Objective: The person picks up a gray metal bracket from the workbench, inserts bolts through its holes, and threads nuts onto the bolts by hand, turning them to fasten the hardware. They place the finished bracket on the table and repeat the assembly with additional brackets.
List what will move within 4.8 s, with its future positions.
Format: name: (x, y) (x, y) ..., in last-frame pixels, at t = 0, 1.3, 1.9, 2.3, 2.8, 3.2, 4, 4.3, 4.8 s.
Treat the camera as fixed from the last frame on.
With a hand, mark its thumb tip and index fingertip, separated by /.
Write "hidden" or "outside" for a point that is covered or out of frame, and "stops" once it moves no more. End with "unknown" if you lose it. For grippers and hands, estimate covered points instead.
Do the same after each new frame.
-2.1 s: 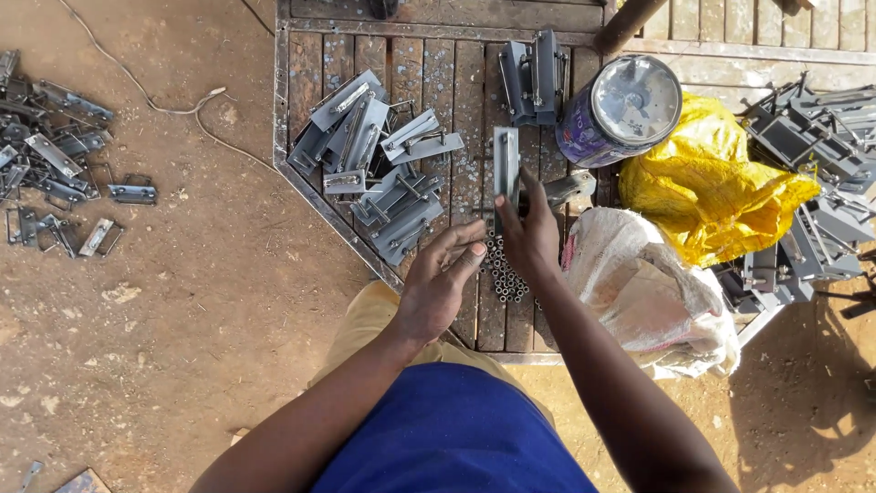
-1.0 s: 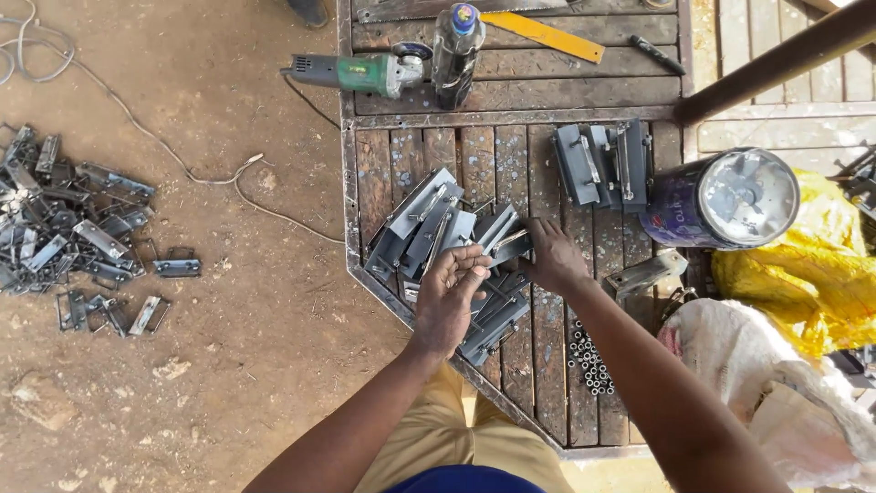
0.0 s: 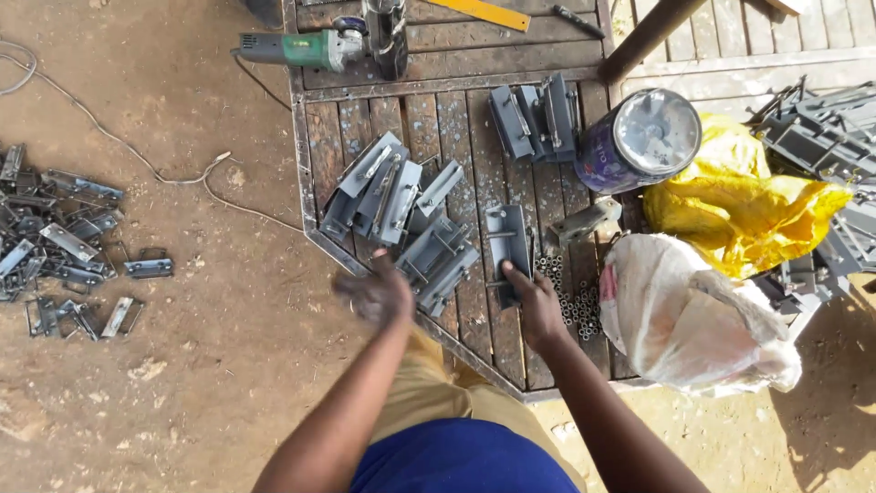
gray metal bracket: (509, 255) (527, 356) (514, 383) (503, 402) (504, 399) (449, 369) (453, 387) (485, 389) (522, 406)
small steel nut: hidden hidden hidden hidden (564, 333) (505, 346) hidden hidden hidden
left hand: (379, 246)/(338, 263) (506, 319)/(496, 312) (508, 357)/(493, 339) (493, 371)/(477, 356) (489, 353)/(482, 338) (472, 341)/(443, 316) (475, 349)/(446, 311) (479, 355)/(476, 313) (516, 362)/(508, 321)
right hand: (506, 269)/(506, 277) (545, 336)/(532, 353) (567, 338)/(569, 326) (575, 338)/(579, 336) (570, 334)/(557, 325) (503, 357)/(503, 332) (501, 334)/(492, 349) (519, 326)/(510, 362) (553, 326)/(544, 363)

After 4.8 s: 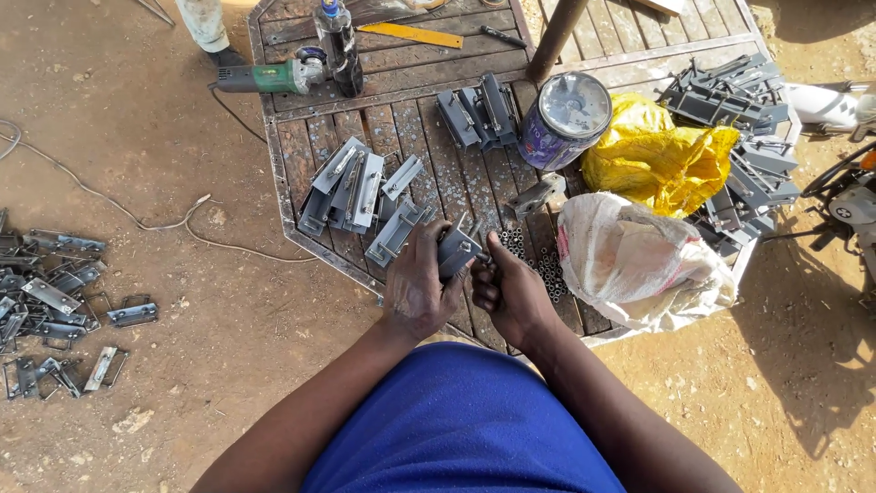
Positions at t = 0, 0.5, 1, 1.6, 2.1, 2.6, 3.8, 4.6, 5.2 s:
gray metal bracket: (456, 252) (465, 263) (474, 256) (477, 256) (485, 257) (475, 250) (456, 248) (482, 243) (470, 240)
left hand: (465, 263)/(451, 223) (486, 262)/(462, 231) (496, 261)/(470, 234) (502, 259)/(476, 235) (510, 259)/(482, 235) (498, 252)/(474, 233) (501, 268)/(437, 216) (504, 267)/(465, 197) (504, 268)/(453, 206)
right hand: (491, 229)/(490, 263) (504, 247)/(508, 290) (526, 242)/(505, 286) (507, 272)/(515, 263) (534, 240)/(508, 294) (520, 261)/(514, 258) (509, 280)/(501, 265) (512, 260)/(512, 297) (518, 259)/(510, 285)

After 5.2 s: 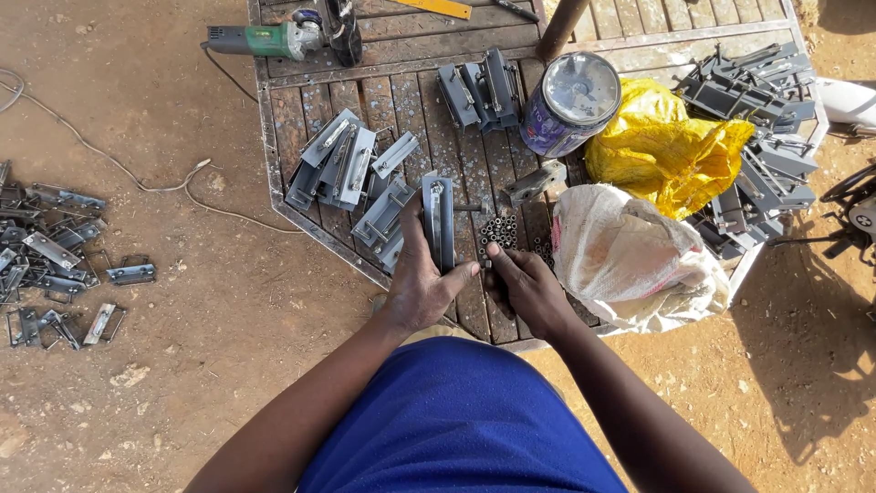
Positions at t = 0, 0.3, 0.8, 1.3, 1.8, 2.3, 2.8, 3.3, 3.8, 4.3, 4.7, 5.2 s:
gray metal bracket: (439, 226) (432, 225) (436, 240) (442, 244) (448, 239) (442, 247) (446, 256) (450, 257) (449, 254) (465, 255) (455, 291) (450, 306)
small steel nut: hidden hidden hidden hidden (484, 207) (475, 209) (480, 230) (483, 229) (479, 224) (497, 230) (467, 251) (468, 291)
small steel nut: hidden (478, 265) (489, 265) (489, 264) (489, 262) (489, 261) (494, 272) (498, 282) (494, 277) (492, 294) (490, 307) (475, 351)
left hand: (473, 258)/(424, 188) (465, 255)/(412, 189) (469, 254)/(418, 200) (470, 256)/(427, 216) (480, 256)/(442, 213) (470, 256)/(433, 219) (468, 276)/(431, 223) (473, 276)/(436, 228) (487, 277)/(433, 226) (495, 288)/(449, 231) (456, 270)/(445, 254) (438, 256)/(455, 263)
right hand: (493, 249)/(483, 275) (477, 273)/(481, 247) (492, 272)/(489, 254) (489, 268)/(493, 273) (496, 263)/(494, 256) (495, 261)/(496, 290) (495, 268)/(500, 302) (500, 266)/(513, 310) (495, 286)/(496, 279) (532, 243)/(516, 276) (523, 320)/(528, 301) (505, 281)/(501, 280)

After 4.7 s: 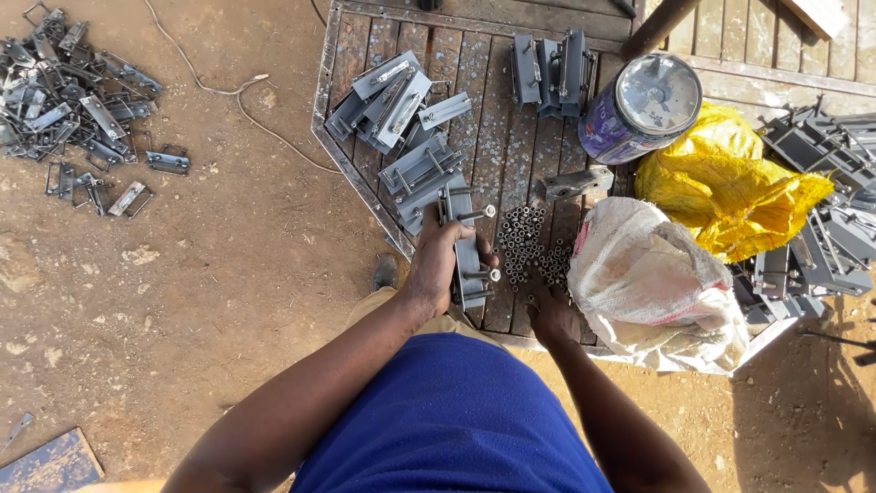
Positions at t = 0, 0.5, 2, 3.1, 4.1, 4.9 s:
gray metal bracket: (464, 248) (454, 257) (461, 256) (449, 270) (468, 262) (449, 242)
small steel nut: (489, 211) (476, 248) (491, 282) (484, 271) (499, 282) (470, 265)
small steel nut: (494, 275) (465, 309) hidden (447, 322) hidden hidden
small steel nut: hidden (516, 266) hidden hidden (517, 247) (496, 228)
left hand: (471, 225)/(465, 208) (458, 201)/(473, 217) (486, 233)/(477, 219) (479, 221)/(475, 205) (500, 224)/(488, 218) (467, 201)/(458, 190)
right hand: (522, 310)/(533, 294) (517, 264)/(513, 264) (515, 237)/(510, 238) (499, 251)/(499, 235) (524, 229)/(522, 273) (510, 201)/(480, 258)

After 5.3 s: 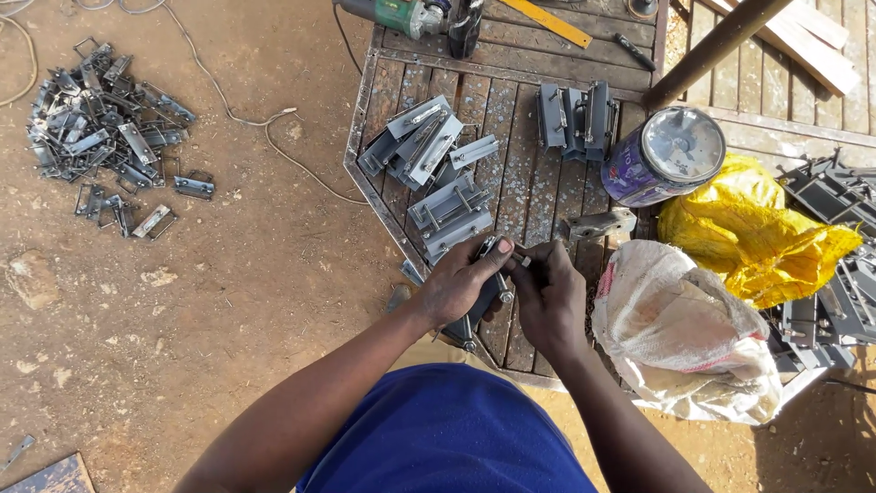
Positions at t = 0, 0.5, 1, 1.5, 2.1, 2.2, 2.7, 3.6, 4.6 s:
gray metal bracket: (478, 294) (452, 268) (431, 246) (442, 246) (462, 249) (454, 258) (448, 287) (448, 233) (454, 246)
small steel nut: (506, 296) (482, 273) (460, 246) (464, 261) (475, 252) (469, 238) (467, 250) (460, 192) (479, 209)
small steel nut: (469, 345) (442, 317) (418, 291) (429, 293) (442, 295) (451, 292) (446, 299) (457, 252) (461, 267)
small steel nut: (526, 262) hidden hidden hidden (497, 221) (482, 213) hidden hidden hidden
left hand: (508, 237)/(521, 256) (481, 217)/(486, 239) (470, 193)/(479, 224) (471, 202)/(481, 221) (477, 197)/(492, 229) (462, 201)/(479, 230) (461, 252)/(467, 255) (445, 185)/(443, 180) (465, 199)/(465, 192)
right hand: (508, 262)/(520, 253) (508, 224)/(501, 240) (472, 226)/(486, 213) (500, 212)/(474, 253) (508, 262)/(498, 281) (530, 282)/(535, 292) (571, 256)/(563, 246) (481, 268)/(480, 267) (468, 271)/(467, 309)

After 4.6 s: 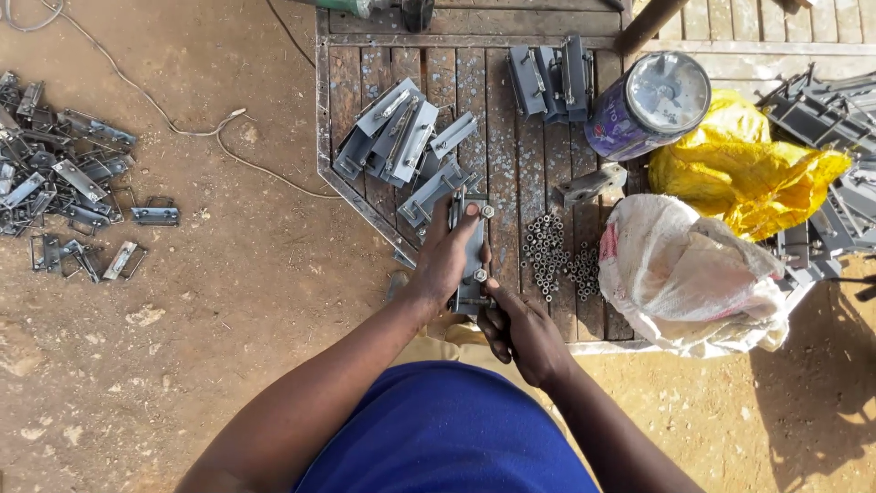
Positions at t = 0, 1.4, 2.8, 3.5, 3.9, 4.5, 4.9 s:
gray metal bracket: (469, 255) (488, 253) (523, 267) (503, 212) (491, 68) (509, 51) (495, 61)
small steel nut: (487, 211) (490, 203) (522, 221) (512, 166) hidden hidden hidden
small steel nut: (480, 275) (484, 270) (523, 284) (523, 218) hidden hidden hidden
left hand: (473, 207)/(467, 193) (479, 202)/(490, 197) (513, 223)/(517, 214) (505, 160)/(503, 188) (513, 72)/(490, 82) (522, 86)/(510, 71) (527, 150)/(520, 133)
right hand: (489, 278)/(496, 318) (514, 299)/(513, 317) (548, 308)/(550, 309) (567, 226)/(550, 235) (559, 230)/(552, 249) (543, 214)/(542, 228) (540, 219)/(536, 227)

